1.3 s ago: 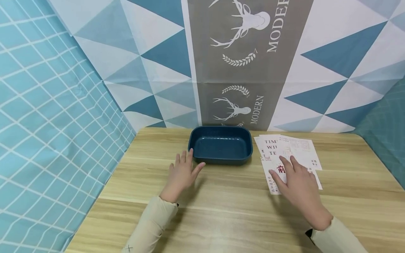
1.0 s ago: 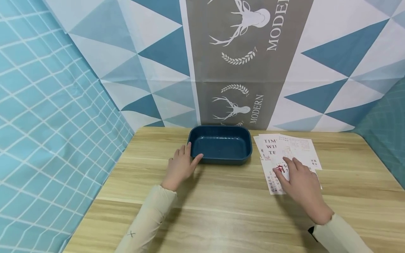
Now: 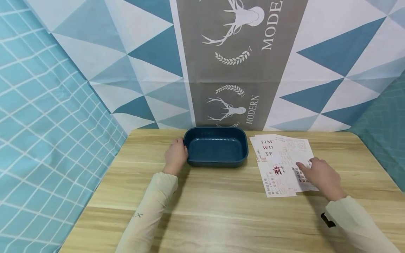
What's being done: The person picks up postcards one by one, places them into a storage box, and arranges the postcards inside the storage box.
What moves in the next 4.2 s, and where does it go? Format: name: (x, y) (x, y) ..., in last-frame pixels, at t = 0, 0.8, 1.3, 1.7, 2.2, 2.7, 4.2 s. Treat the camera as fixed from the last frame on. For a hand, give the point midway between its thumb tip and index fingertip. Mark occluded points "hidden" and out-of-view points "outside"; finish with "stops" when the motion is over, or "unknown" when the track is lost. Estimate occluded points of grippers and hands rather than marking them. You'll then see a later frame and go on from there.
white postcard with small red text columns: (300, 169) (301, 169) (299, 168) (298, 165) (296, 163) (285, 157) (254, 143)
right hand: (303, 166) (303, 177) (309, 168) (313, 161) (307, 154) (292, 145) (257, 130)

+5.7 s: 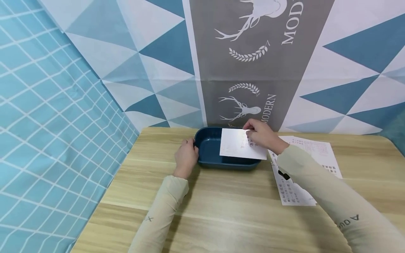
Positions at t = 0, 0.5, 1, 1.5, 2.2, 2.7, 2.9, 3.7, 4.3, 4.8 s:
white postcard with small red text columns: (244, 144) (239, 145) (234, 146) (233, 149) (231, 152) (229, 154) stops
right hand: (243, 130) (238, 131) (233, 133) (231, 137) (229, 143) (226, 146) (226, 148) (226, 151) (226, 152) (229, 147)

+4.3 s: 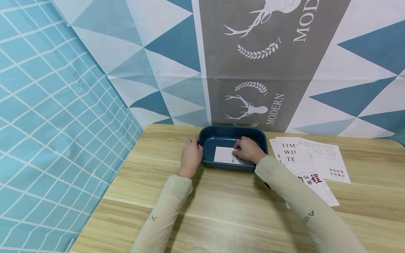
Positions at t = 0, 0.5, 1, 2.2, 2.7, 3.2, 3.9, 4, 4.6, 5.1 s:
right hand: (230, 152) (234, 146) (242, 142) (299, 159) (317, 171) (319, 179) (318, 180) (318, 180) (318, 185) (319, 184)

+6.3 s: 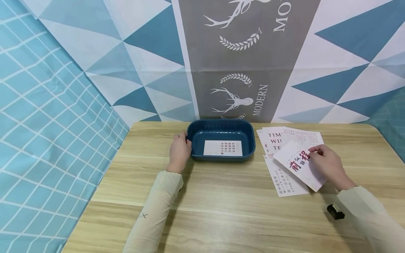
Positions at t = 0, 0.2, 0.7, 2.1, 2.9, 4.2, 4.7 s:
white postcard with large red calligraphy: (301, 164) (300, 163) (295, 160) (276, 150) (266, 145) (253, 141) (248, 140)
right hand: (309, 153) (307, 149) (300, 144) (273, 134) (262, 130) (248, 126) (243, 126)

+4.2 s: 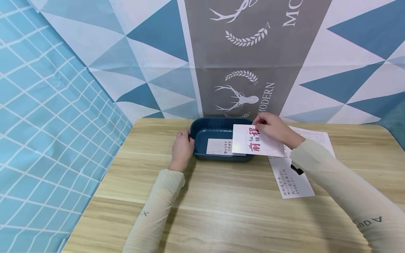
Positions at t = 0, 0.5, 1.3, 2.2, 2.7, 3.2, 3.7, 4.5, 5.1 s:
white postcard with large red calligraphy: (258, 141) (253, 139) (243, 139) (236, 138) (232, 138) (230, 138) (229, 138) (228, 141) (227, 144)
right hand: (253, 126) (248, 125) (238, 124) (231, 124) (228, 124) (226, 125) (225, 125) (223, 129) (223, 133)

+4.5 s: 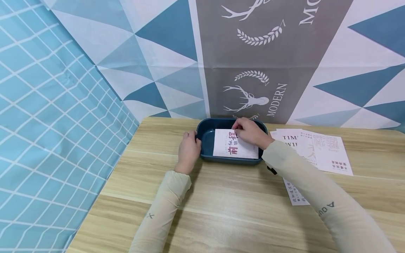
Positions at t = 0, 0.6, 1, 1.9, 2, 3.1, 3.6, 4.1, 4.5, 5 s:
right hand: (231, 130) (231, 134) (231, 136) (230, 140) (230, 140) (229, 143) (232, 141) (237, 135) (244, 132) (253, 133)

